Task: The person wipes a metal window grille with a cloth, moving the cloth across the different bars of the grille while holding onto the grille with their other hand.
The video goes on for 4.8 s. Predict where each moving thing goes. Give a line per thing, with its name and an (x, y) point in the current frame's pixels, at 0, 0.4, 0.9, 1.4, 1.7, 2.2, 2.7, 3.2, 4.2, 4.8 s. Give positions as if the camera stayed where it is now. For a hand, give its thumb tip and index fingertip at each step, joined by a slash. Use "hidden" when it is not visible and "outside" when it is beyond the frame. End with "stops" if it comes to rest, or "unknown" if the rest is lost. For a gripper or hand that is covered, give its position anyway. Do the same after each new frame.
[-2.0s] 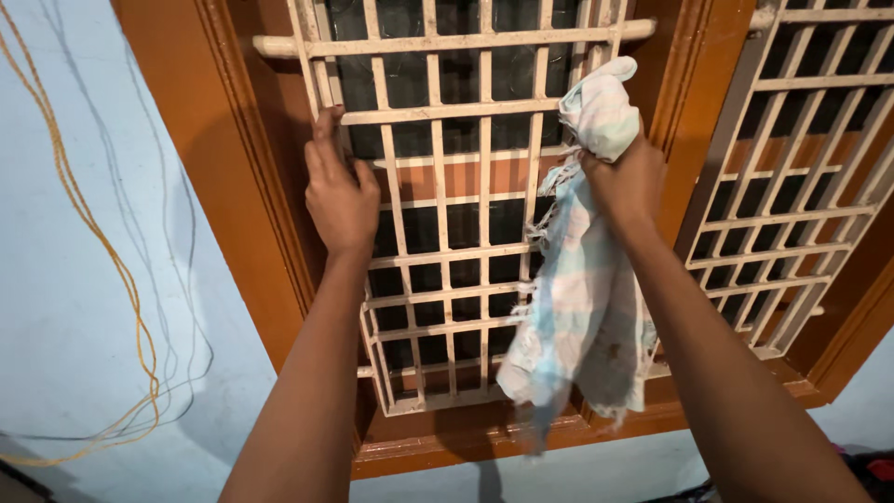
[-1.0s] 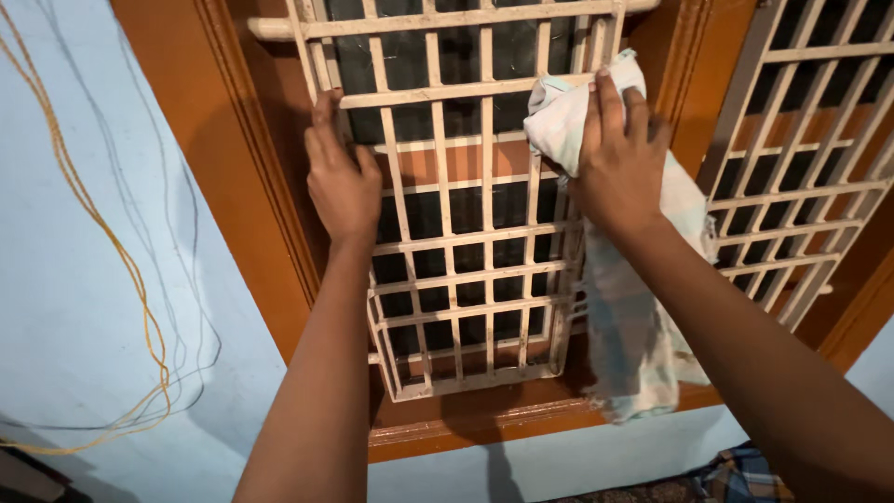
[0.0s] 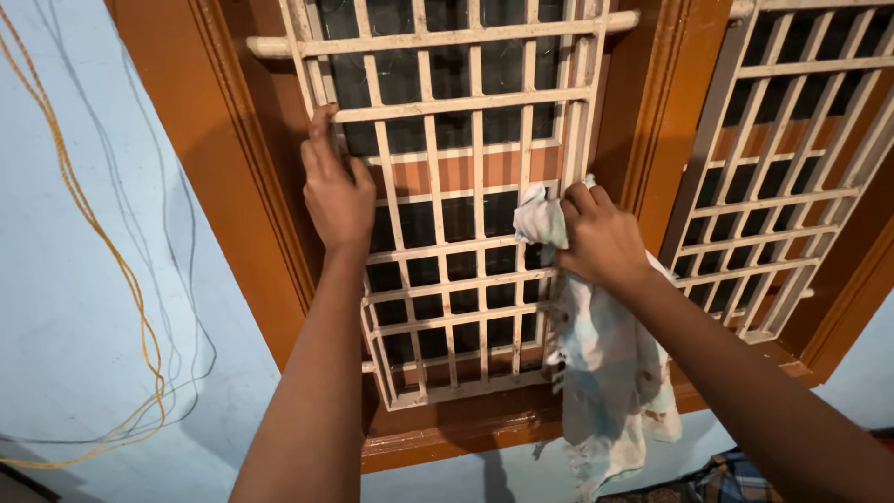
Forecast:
white and blue checked cloth: (603, 335) (581, 250) (582, 252) (574, 275) (568, 298) (571, 319) (511, 266) (523, 316) (557, 327) (540, 293)
right hand: (564, 246)/(566, 210) (564, 160)/(572, 101) (541, 193)/(551, 127) (542, 214)/(554, 155) (531, 226)/(548, 186) (526, 239)/(546, 205) (477, 199)/(510, 128) (489, 252)/(499, 212) (544, 278)/(535, 229) (528, 237)/(541, 180)

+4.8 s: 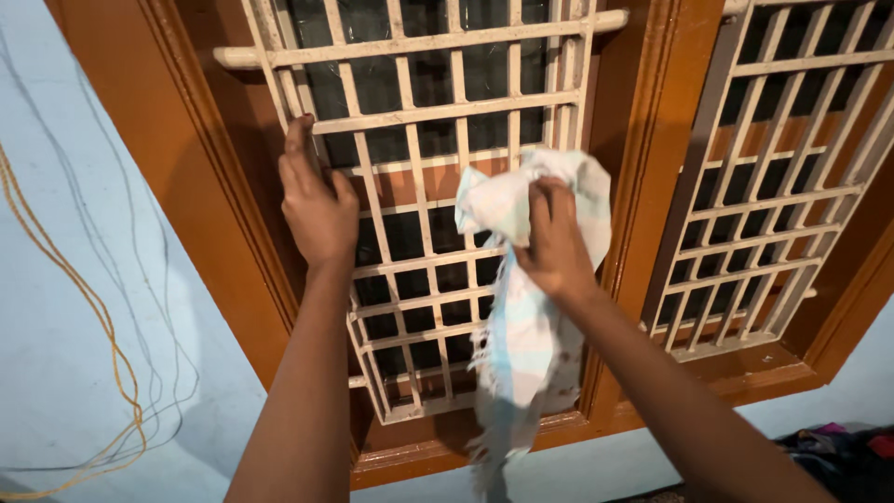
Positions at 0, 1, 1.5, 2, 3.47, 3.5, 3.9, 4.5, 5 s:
white and blue checked cloth: (531, 300) (544, 291) (538, 323) (541, 327) (539, 254) (538, 253) (549, 269) (547, 339) (560, 229)
right hand: (517, 244)/(528, 185) (511, 219)/(524, 168) (512, 262)/(528, 215) (512, 271)/(526, 221) (518, 168)/(539, 109) (518, 167)/(539, 109) (519, 196)/(538, 136) (521, 264)/(537, 218) (524, 152)/(546, 73)

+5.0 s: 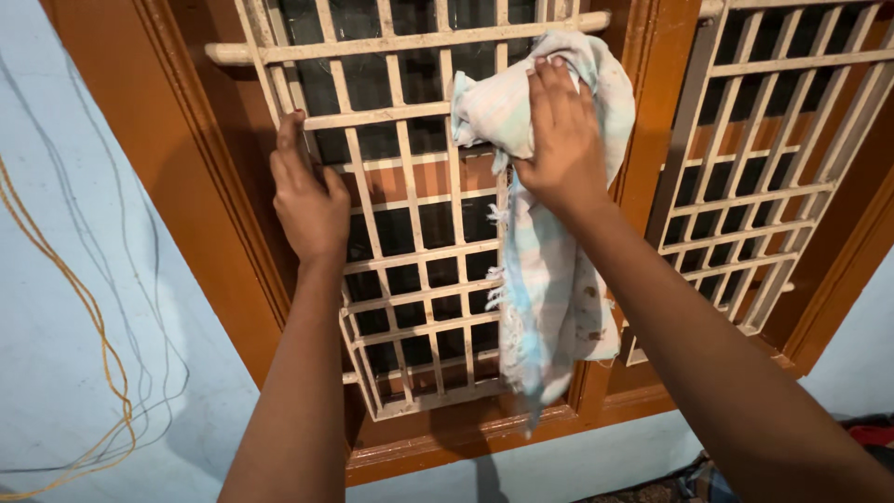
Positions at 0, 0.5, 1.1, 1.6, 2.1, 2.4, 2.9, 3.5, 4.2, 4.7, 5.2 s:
white and blue checked cloth: (552, 224) (547, 225) (563, 211) (549, 184) (558, 181) (573, 169) (559, 170) (579, 160) (561, 201) (557, 233) (553, 291)
right hand: (515, 148)/(536, 70) (510, 139)/(530, 78) (525, 126)/(537, 71) (527, 77)/(544, 15) (532, 60)/(535, 16) (538, 49)/(548, 36) (526, 37)/(538, 28) (559, 40)/(550, 33) (532, 108)/(551, 31) (537, 166)/(549, 92) (528, 242)/(541, 165)

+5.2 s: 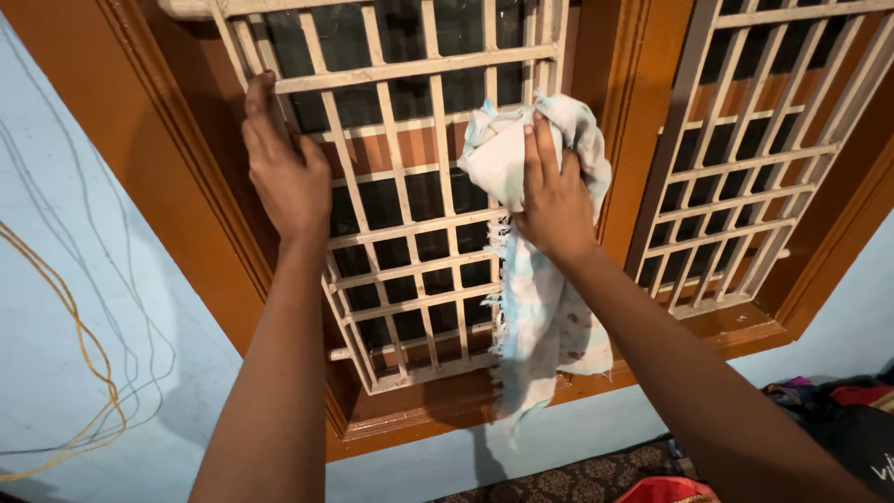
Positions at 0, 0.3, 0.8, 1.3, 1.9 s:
white and blue checked cloth: (545, 258) (540, 289) (539, 309) (540, 327) (542, 342)
right hand: (520, 210)/(533, 127) (526, 238)/(534, 169) (519, 261)/(532, 197) (532, 286)/(530, 229) (518, 276)/(531, 243)

